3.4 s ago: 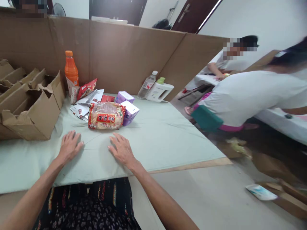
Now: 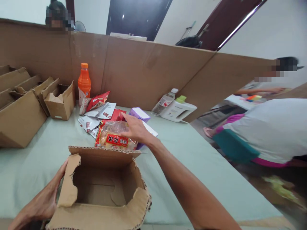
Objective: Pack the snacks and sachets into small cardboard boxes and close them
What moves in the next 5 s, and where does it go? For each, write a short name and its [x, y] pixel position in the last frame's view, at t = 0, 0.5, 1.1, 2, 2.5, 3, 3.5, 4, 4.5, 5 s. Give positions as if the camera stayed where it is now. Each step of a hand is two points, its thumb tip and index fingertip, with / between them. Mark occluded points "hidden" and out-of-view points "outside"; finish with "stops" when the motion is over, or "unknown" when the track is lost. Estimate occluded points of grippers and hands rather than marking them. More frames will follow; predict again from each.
small cardboard box with clear tape: [102, 187] [103, 189] [107, 190] [108, 190] [110, 189] [109, 180] [110, 190] [110, 182] [110, 187] [110, 181]
large rice cracker bag: [115, 136] [187, 99] [103, 204] [102, 193] [114, 194] stops
right hand: [120, 134]/[120, 117] [190, 114]/[193, 118] [128, 179]/[123, 191] [116, 178]/[111, 177] [146, 181]/[128, 176] [143, 192]/[133, 171] [174, 196]/[159, 176] [165, 191]/[142, 175] [150, 222]/[136, 188] [139, 180]/[145, 151]

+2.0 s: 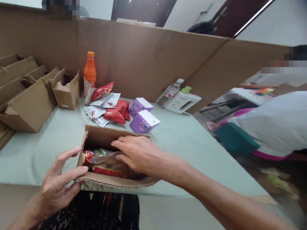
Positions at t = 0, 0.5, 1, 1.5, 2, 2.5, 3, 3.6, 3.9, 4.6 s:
small cardboard box with clear tape: [115, 160] [118, 160] [117, 153] [119, 159] [119, 154] [121, 154] [118, 152] [115, 152] stops
large rice cracker bag: [109, 163] [123, 156] [123, 156] [123, 156] [123, 156] [123, 156] [123, 156] hidden hidden hidden
left hand: [76, 170]/[88, 170] [83, 170]/[96, 169] [90, 161]/[97, 157] [79, 170]/[89, 177] [93, 162]/[98, 154] [87, 168]/[96, 173] [92, 154]/[96, 139] [93, 159]/[103, 152] [95, 162]/[103, 154] [91, 159]/[103, 151]
right hand: [121, 154]/[116, 154] [149, 150]/[133, 148] [145, 162]/[137, 147] [171, 164]/[160, 149] [164, 161]/[145, 149] [150, 179]/[140, 156] [143, 153]/[150, 127] [134, 175]/[124, 157] [133, 186]/[123, 158] [134, 176]/[117, 157]

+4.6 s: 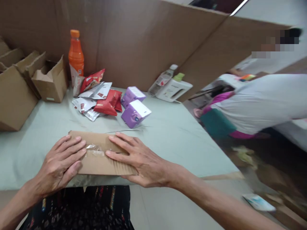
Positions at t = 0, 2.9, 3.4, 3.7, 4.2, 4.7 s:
small cardboard box with clear tape: [100, 154] [193, 102] stops
small cardboard box with notched flaps: [15, 101] hidden [49, 145] [82, 151] [97, 147] [97, 148]
purple tissue pack: [136, 114] [136, 114] [136, 114] [136, 114] [133, 113] [167, 108]

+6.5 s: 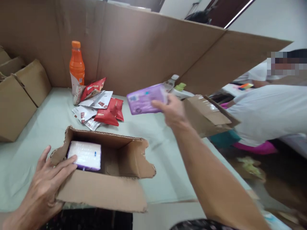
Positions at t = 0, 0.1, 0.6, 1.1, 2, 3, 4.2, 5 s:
small cardboard box with notched flaps: [103, 166] [103, 167] [88, 185] [88, 183] [101, 168] [106, 150] [249, 150] [244, 158]
purple tissue pack: [146, 100] [199, 89] [114, 157] [113, 162] [113, 162] hidden hidden hidden
left hand: [64, 181]/[78, 165] [64, 181]/[79, 165] [63, 181]/[77, 165] [61, 180]/[73, 172] [64, 185]/[79, 171] [73, 155]/[85, 147] [101, 174]/[106, 166] [0, 132]/outside
right hand: [151, 97]/[153, 98] [182, 100]/[176, 93] [123, 165]/[120, 153] [151, 160]/[145, 152] [122, 151]/[116, 131] [117, 176]/[108, 150] [243, 157]/[254, 151] unknown

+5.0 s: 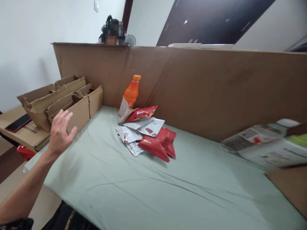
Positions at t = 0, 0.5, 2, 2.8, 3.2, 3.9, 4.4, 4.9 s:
small open cardboard box: [71, 114] [125, 156] [187, 216] [189, 215] [185, 227] [185, 218] [181, 213] [187, 218]
red snack bag: [156, 144] [156, 144] [156, 144] [254, 168] [224, 179] [166, 200] [153, 198] [157, 193]
left hand: [76, 127]/[75, 115] [98, 158]/[101, 157] [118, 194]/[128, 206] [124, 195]/[131, 204] [123, 200]/[129, 207] [124, 197]/[129, 206] [122, 196]/[131, 204] [127, 200]/[133, 208]

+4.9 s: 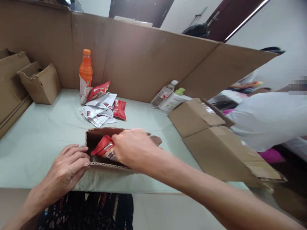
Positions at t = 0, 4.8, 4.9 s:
red snack bag: [106, 148] [116, 159] [116, 159]
white sachet: [108, 100] [110, 146] [112, 147]
right hand: [116, 148]/[120, 154] [123, 150]/[121, 151] [126, 148]/[124, 151]

